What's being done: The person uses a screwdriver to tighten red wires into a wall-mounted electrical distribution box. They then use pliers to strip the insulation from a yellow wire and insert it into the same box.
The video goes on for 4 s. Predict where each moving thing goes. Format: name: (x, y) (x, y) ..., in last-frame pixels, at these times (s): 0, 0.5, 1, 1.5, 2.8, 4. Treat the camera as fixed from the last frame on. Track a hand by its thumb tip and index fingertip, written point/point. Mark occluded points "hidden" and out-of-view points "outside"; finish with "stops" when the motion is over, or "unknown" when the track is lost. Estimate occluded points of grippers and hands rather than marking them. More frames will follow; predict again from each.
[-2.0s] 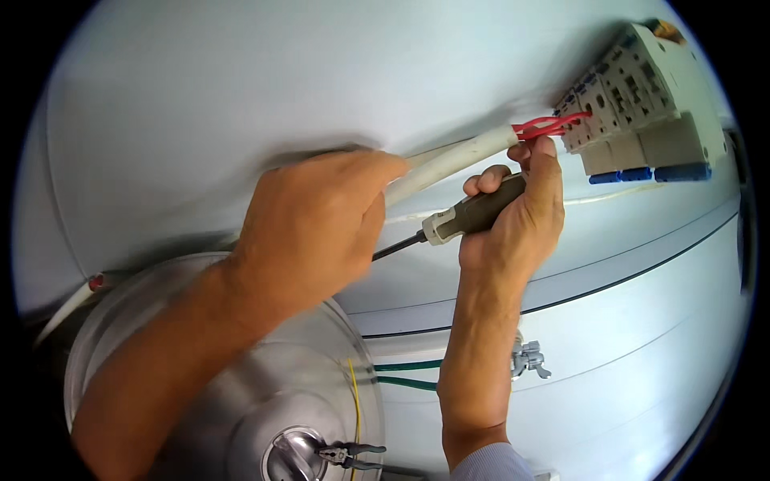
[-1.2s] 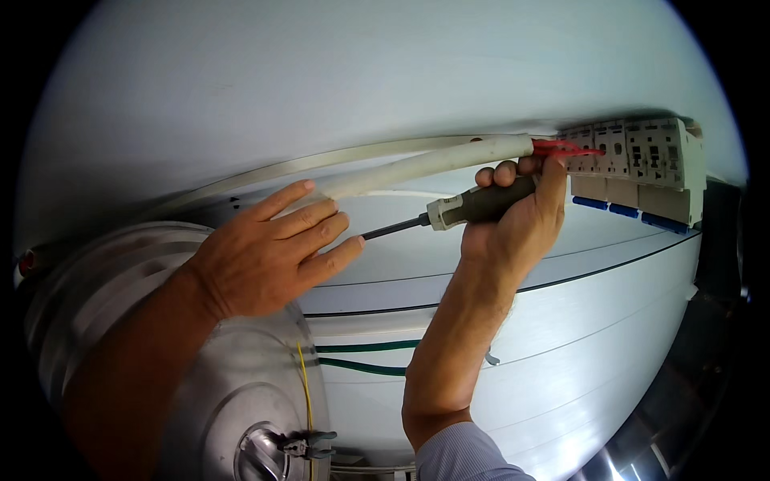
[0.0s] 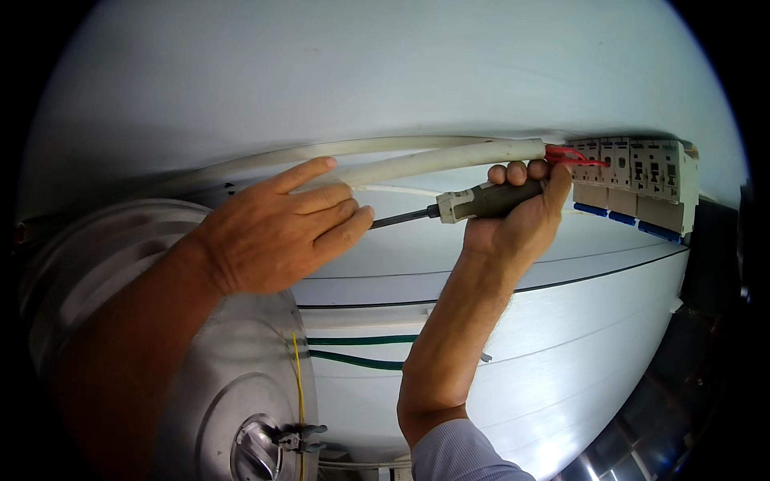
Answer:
grey and olive screwdriver: (458, 206) (459, 202) (455, 255) (450, 308) (574, 274) (578, 275)
left hand: (343, 237)/(361, 216) (344, 231)/(361, 207) (337, 227)/(359, 201) (349, 309)/(363, 289) (393, 240)/(441, 210) (384, 255)/(433, 223)
right hand: (564, 164)/(545, 170) (567, 167)/(542, 173) (559, 212)/(552, 205) (530, 296)/(523, 276) (584, 327)/(584, 309) (591, 332)/(594, 316)

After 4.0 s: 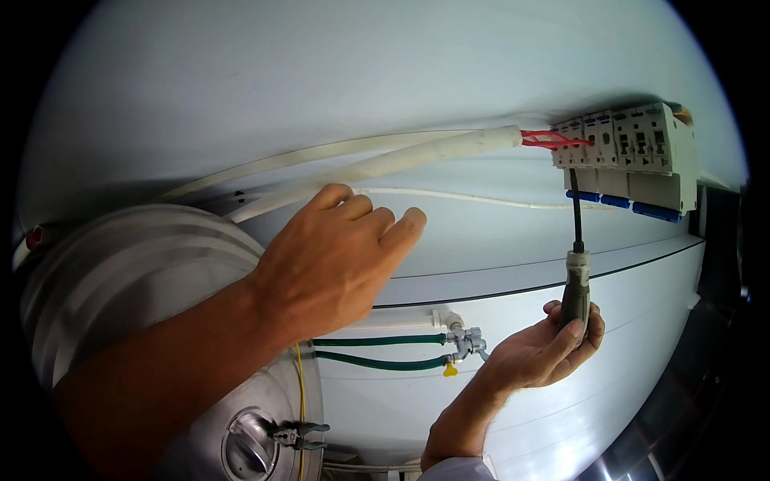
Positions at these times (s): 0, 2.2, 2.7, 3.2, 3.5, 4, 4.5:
grey and olive screwdriver: (577, 267) hidden hidden hidden (586, 256) (553, 266) (487, 150)
white cable with red wires: (378, 166) hidden hidden (304, 134) (304, 134) (304, 134) outside
left hand: (367, 250)/(413, 217) outside outside unknown

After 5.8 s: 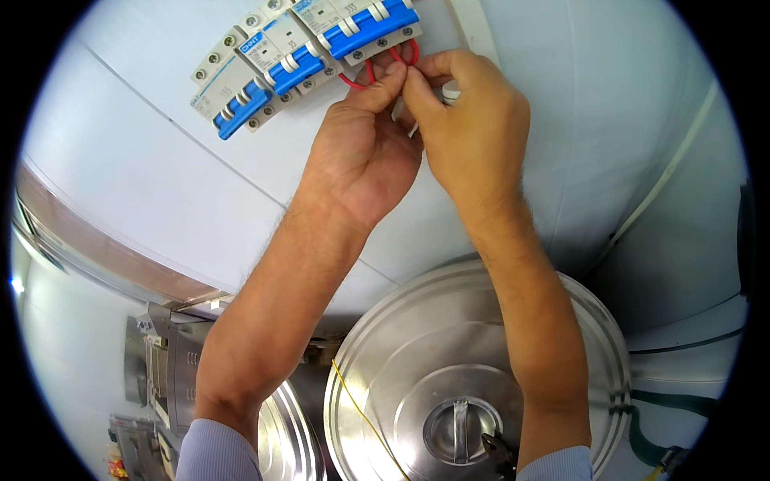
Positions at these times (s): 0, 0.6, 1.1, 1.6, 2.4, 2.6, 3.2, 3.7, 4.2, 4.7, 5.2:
grey and olive screwdriver: (451, 94) (486, 156) (488, 153) (489, 153) (487, 155) (540, 252) (540, 375) (562, 186) (496, 83) (409, 105) (477, 1)
white cable with red wires: (405, 79) (447, 128) (450, 127) (450, 128) (455, 129) (492, 174) (517, 189) (528, 204) (530, 236) (497, 37) (559, 176)
left hand: (391, 67)/(401, 60) (388, 66)/(402, 52) (393, 59)/(398, 43) (394, 62)/(409, 62) (395, 57)/(408, 56) (401, 57)/(411, 55) (415, 54)/(422, 46) (422, 50)/(430, 43) (414, 49)/(428, 43) (417, 49)/(430, 41) (425, 47)/(441, 50)
right hand: (411, 75)/(427, 75) (449, 137)/(461, 147) (446, 133)/(457, 142) (445, 134)/(456, 136) (451, 139)/(461, 129) (513, 190)/(522, 159) (541, 358)/(550, 340) (619, 332)/(709, 272) (578, 255)/(712, 137) (479, 276)/(411, 157) unknown

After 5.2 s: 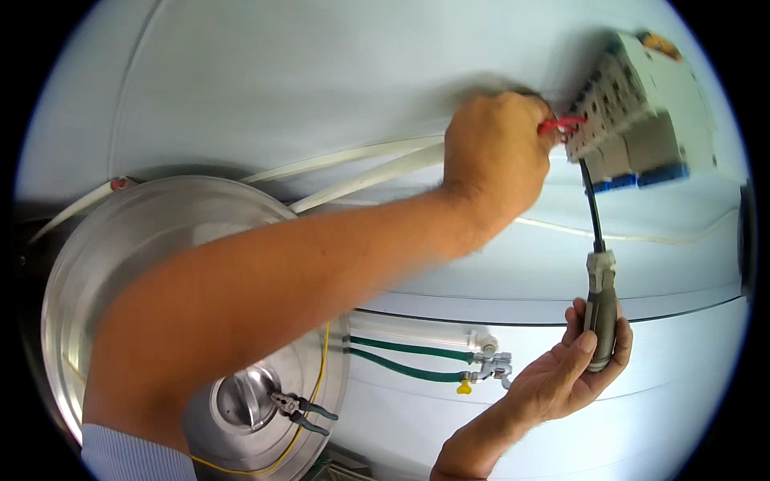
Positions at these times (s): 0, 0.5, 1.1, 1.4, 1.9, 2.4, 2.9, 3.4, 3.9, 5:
grey and olive screwdriver: (600, 269) (615, 285) (620, 288) (623, 288) (627, 287) (627, 294) (627, 292) (605, 284) (590, 282) (585, 269)
white cable with red wires: (395, 170) (409, 168) (414, 173) (417, 174) (413, 171) (419, 177) (409, 175) (405, 166) (400, 165) (394, 169)
left hand: (553, 131)/(541, 129) (544, 153)/(544, 157) (547, 162)/(546, 169) (545, 167)/(541, 176) (538, 160)/(535, 160) (537, 175)/(537, 176) (541, 157)/(552, 152) (537, 148)/(541, 139) (541, 147)/(547, 137) (538, 140)/(536, 131)
right hand: (598, 336)/(622, 316) (608, 349)/(629, 326) (612, 355)/(635, 327) (620, 355)/(641, 334) (622, 357)/(645, 335) (624, 361)/(647, 342) (623, 361)/(645, 341) (624, 350)/(623, 326) (604, 337)/(606, 326) (580, 327)/(606, 314)

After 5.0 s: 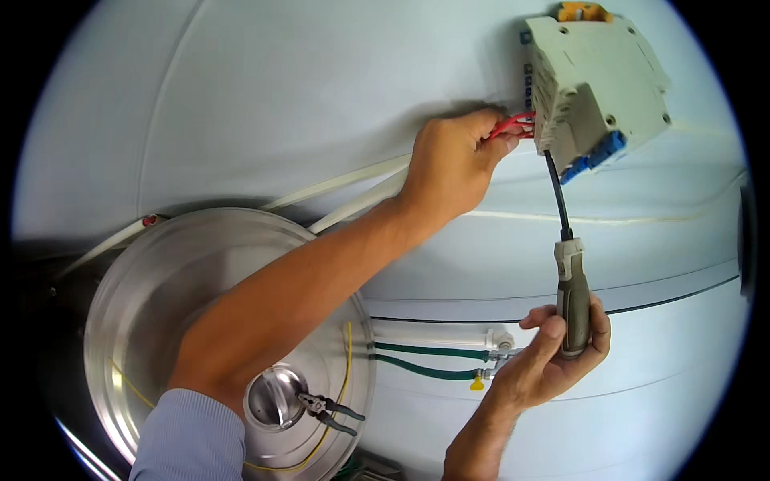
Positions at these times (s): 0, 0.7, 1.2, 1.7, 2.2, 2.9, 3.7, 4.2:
grey and olive screwdriver: (570, 260) (579, 254) (584, 257) (581, 252) (584, 253) (585, 257) (598, 268) (576, 261)
white cable with red wires: (383, 190) (349, 218) (379, 205) (377, 203) (379, 205) (387, 189) (390, 193) (385, 188)
left hand: (511, 141)/(510, 132) (476, 143)/(467, 127) (506, 140)/(500, 132) (501, 138)/(499, 131) (505, 141)/(504, 140) (516, 138)/(515, 136) (522, 143)/(519, 145) (519, 138)/(511, 135)
right hand: (567, 318)/(600, 303) (573, 315)/(604, 298) (579, 315)/(612, 299) (574, 316)/(609, 295) (582, 311)/(610, 292) (591, 302)/(599, 269) (615, 301)/(617, 275) (594, 324)/(611, 318)

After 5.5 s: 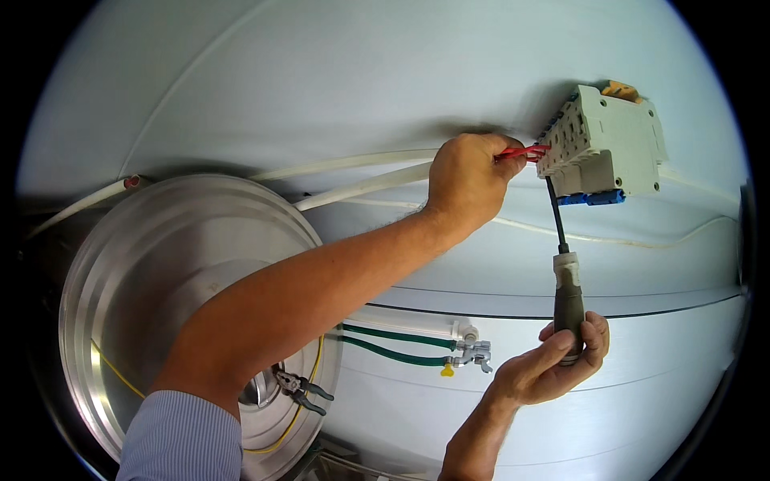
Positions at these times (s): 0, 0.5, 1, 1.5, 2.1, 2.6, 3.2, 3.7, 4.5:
left hand: (521, 159)/(513, 157) (513, 160)/(511, 155) (518, 154)/(514, 156) (521, 158)/(519, 156) (526, 159)/(521, 157) (530, 165)/(529, 165) (530, 165)/(531, 165) (524, 162)/(518, 158) (513, 162)/(511, 160)
right hand: (574, 335)/(588, 321) (576, 332)/(594, 309) (564, 320)/(591, 308) (564, 323)/(596, 304) (596, 312)/(589, 300) (585, 313)/(576, 308) (573, 313)/(591, 280) (573, 303)/(558, 276) (546, 298)/(572, 266)

